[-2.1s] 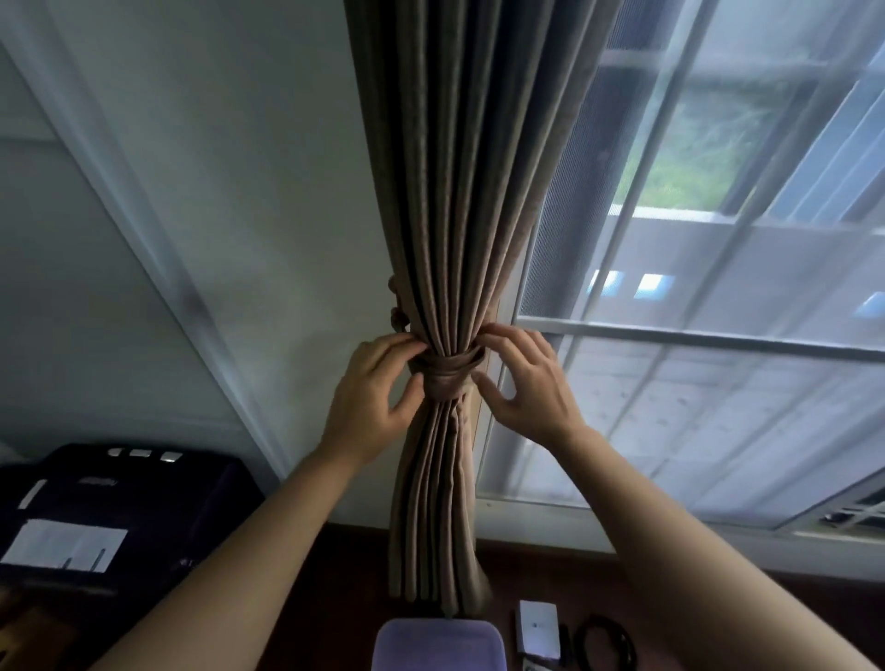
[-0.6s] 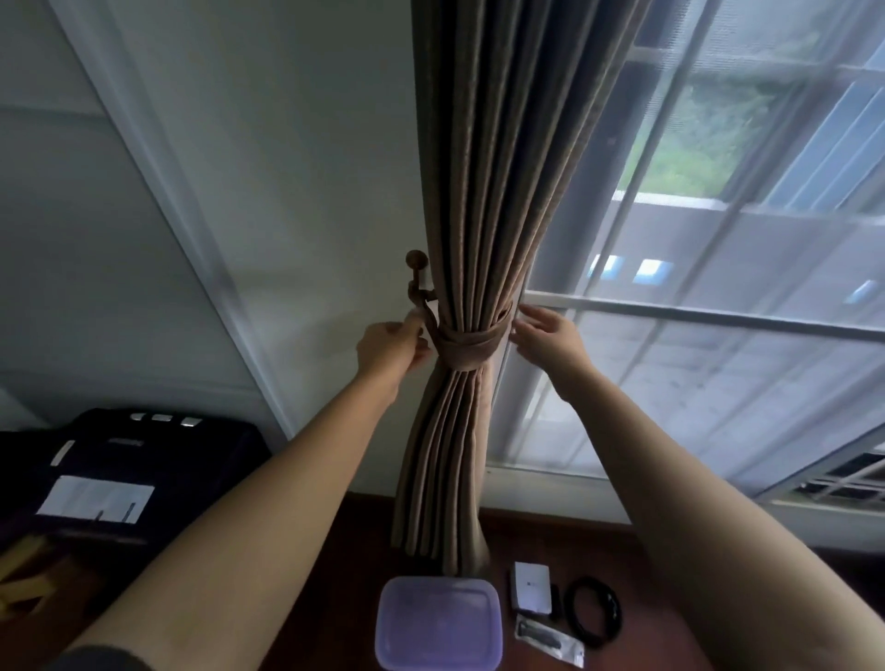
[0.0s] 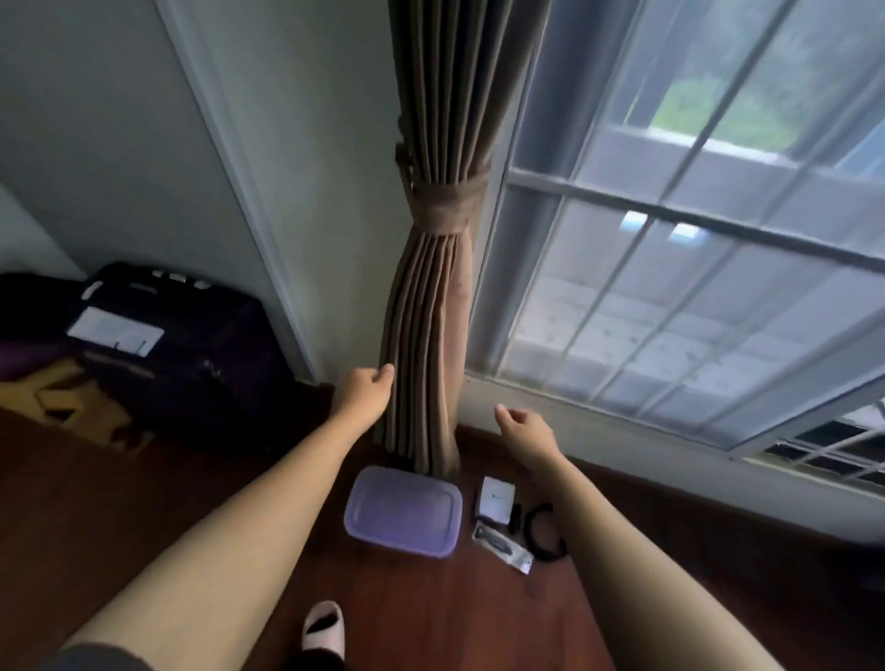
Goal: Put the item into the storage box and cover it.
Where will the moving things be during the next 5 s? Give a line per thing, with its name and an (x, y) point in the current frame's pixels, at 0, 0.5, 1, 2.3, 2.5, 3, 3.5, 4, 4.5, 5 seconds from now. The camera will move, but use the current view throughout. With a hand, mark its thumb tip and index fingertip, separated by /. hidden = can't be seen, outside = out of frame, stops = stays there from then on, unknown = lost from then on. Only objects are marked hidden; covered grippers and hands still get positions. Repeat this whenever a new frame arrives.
purple plastic storage box: (404, 513) (404, 513) (406, 520) (503, 626) (503, 626) (504, 629) (504, 629) (504, 629) (497, 624) (493, 621)
purple plastic lid: (404, 510) (404, 510) (406, 515) (503, 618) (503, 618) (504, 618) (527, 617) (634, 637) (616, 623) (611, 624)
left hand: (388, 364)/(388, 397) (383, 513)/(372, 513) (364, 487)/(348, 491) (467, 573)/(457, 565) (469, 570)/(460, 561) (468, 567)/(458, 565) (493, 559)/(481, 563) (538, 595)/(535, 570) (525, 578)/(522, 569) (525, 578)/(521, 570)
right hand: (498, 405)/(493, 423) (467, 524)/(481, 518) (443, 512)/(465, 500) (558, 628)/(573, 614) (559, 631)/(573, 618) (561, 629)/(573, 614) (596, 618)/(602, 621) outside outside (623, 646)/(636, 653)

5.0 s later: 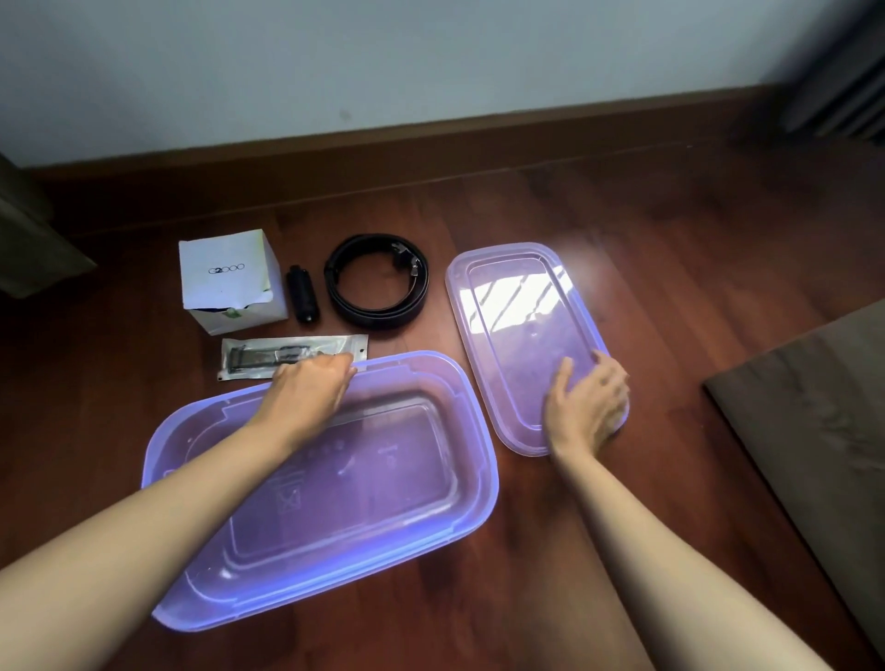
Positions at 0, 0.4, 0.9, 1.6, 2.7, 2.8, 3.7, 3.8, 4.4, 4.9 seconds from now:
purple plastic storage box: (325, 487) (331, 486) (339, 483) stops
small white cardboard box: (231, 279) (231, 279) (231, 279) (218, 256) (219, 478) (212, 471) stops
coiled black belt: (376, 281) (376, 281) (376, 281) (376, 281) (376, 281) (376, 281) (377, 274) (376, 276) (334, 330) (385, 437)
left hand: (348, 367)/(339, 362) (345, 378)/(336, 377) (327, 338)/(315, 315) (263, 280)/(207, 241) (305, 551)/(272, 442) (306, 471)/(260, 392) (427, 287)/(396, 248) (425, 290)/(396, 250) (376, 385)/(398, 323) (384, 476)/(421, 446)
right hand: (571, 359)/(595, 357) (451, 394)/(450, 346) (458, 387)/(449, 369) (457, 385)/(449, 365) (458, 384)/(449, 364) (460, 384)/(449, 362) (464, 388)/(447, 353) (464, 388)/(448, 353) (449, 386)/(443, 367) (456, 385)/(445, 363)

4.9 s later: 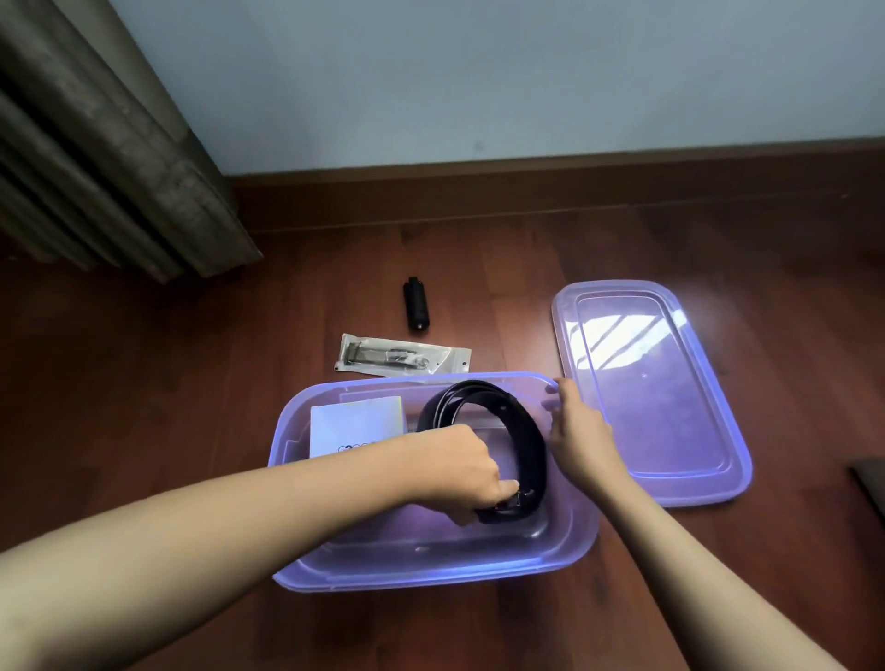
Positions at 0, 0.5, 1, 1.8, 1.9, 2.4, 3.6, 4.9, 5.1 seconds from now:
small white cardboard box: (357, 432) (357, 432) (361, 455) stops
small black cylinder: (416, 304) (416, 304) (416, 304) (416, 304) (416, 304) (416, 299) (502, 451) (485, 459) (485, 459)
watch strap in clear packet: (402, 357) (402, 357) (402, 357) (402, 357) (402, 357) (402, 357) (402, 357) (414, 533) (418, 528)
left hand: (476, 489)/(515, 467) (455, 510)/(487, 476) (413, 479)/(383, 401) (517, 525)/(492, 497) (510, 535)/(503, 491) (428, 320)/(425, 307) (491, 444)/(497, 433) (370, 521)/(384, 532) (378, 492)/(407, 494)

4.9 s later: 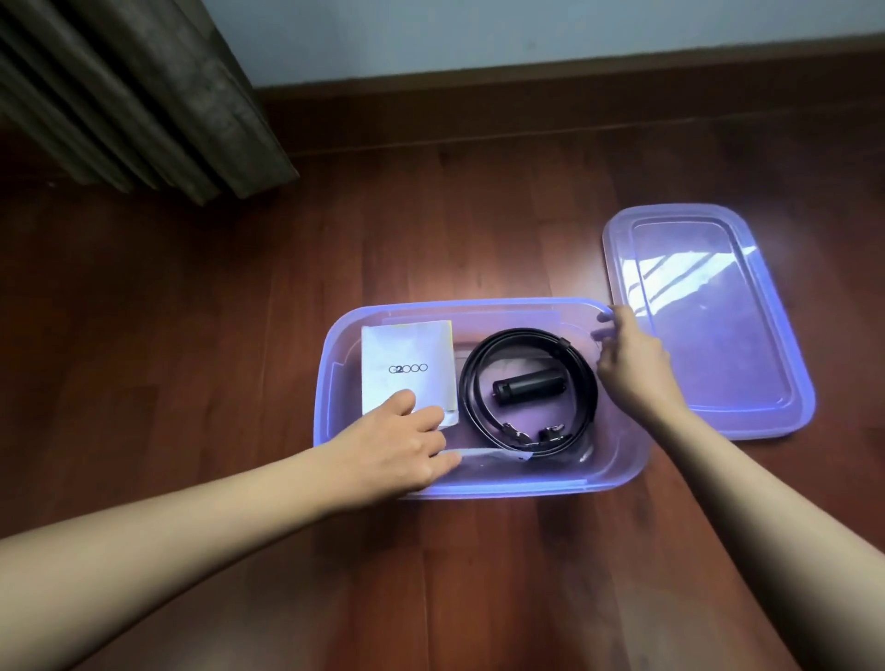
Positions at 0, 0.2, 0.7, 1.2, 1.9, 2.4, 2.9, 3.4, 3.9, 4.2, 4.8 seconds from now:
purple plastic storage box: (481, 397) (481, 397) (481, 397) (481, 397) (481, 397) (481, 397) (481, 397) (481, 397) (481, 403) (480, 402) (181, 334)
purple plastic lid: (707, 318) (707, 318) (707, 318) (695, 322) (714, 213) (501, 308) (482, 391) (480, 395) (481, 396) (478, 396) (135, 323)
watch strap in clear packet: (456, 455) (461, 450) (440, 449) stops
left hand: (419, 438)/(431, 450) (428, 410)/(455, 415) (571, 310)/(559, 253) (650, 254)/(607, 208) (648, 103)/(601, 75) (353, 287)/(321, 291) (340, 422)/(301, 439) (333, 350)/(342, 375) (329, 355)/(337, 401) (331, 377)/(331, 424) outside/(6, 420)
right hand: (619, 342)/(604, 320) (618, 342)/(603, 319) (653, 287)/(670, 276) (721, 334)/(795, 318) (761, 237)/(841, 210) (557, 220)/(560, 196) (503, 309)/(498, 286) (614, 328)/(607, 331) (612, 330)/(608, 356) (601, 376)/(592, 383) (264, 272)/(286, 269)

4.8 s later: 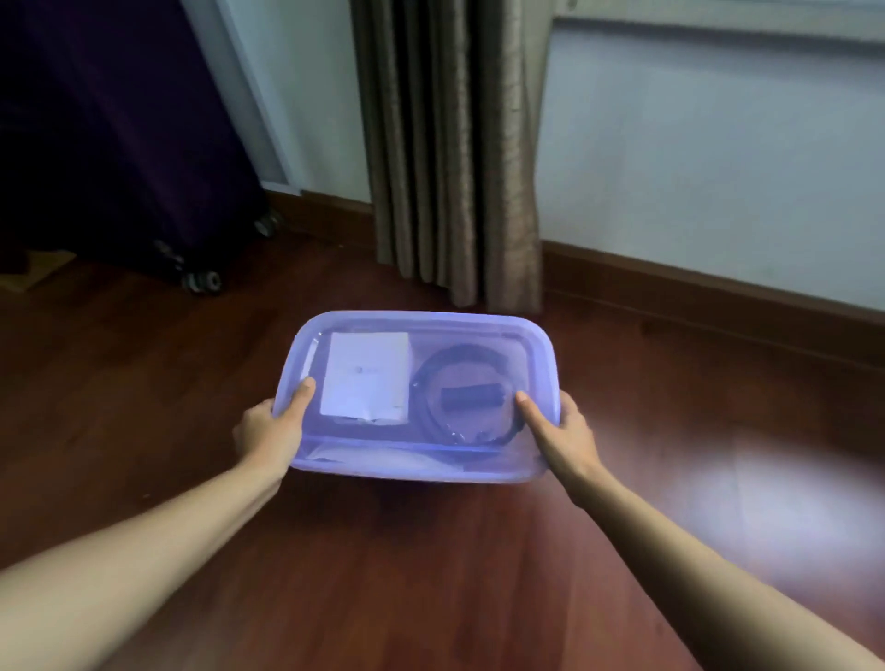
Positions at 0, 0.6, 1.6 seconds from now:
purple plastic storage box: (418, 403) (268, 302) (284, 284)
purple plastic lid: (418, 393) (267, 293) (283, 277)
left hand: (305, 376)/(300, 423) (154, 293)/(147, 327) (226, 299)/(231, 318)
right hand: (522, 392)/(530, 391) (344, 297)/(372, 284) (325, 325)/(336, 299)

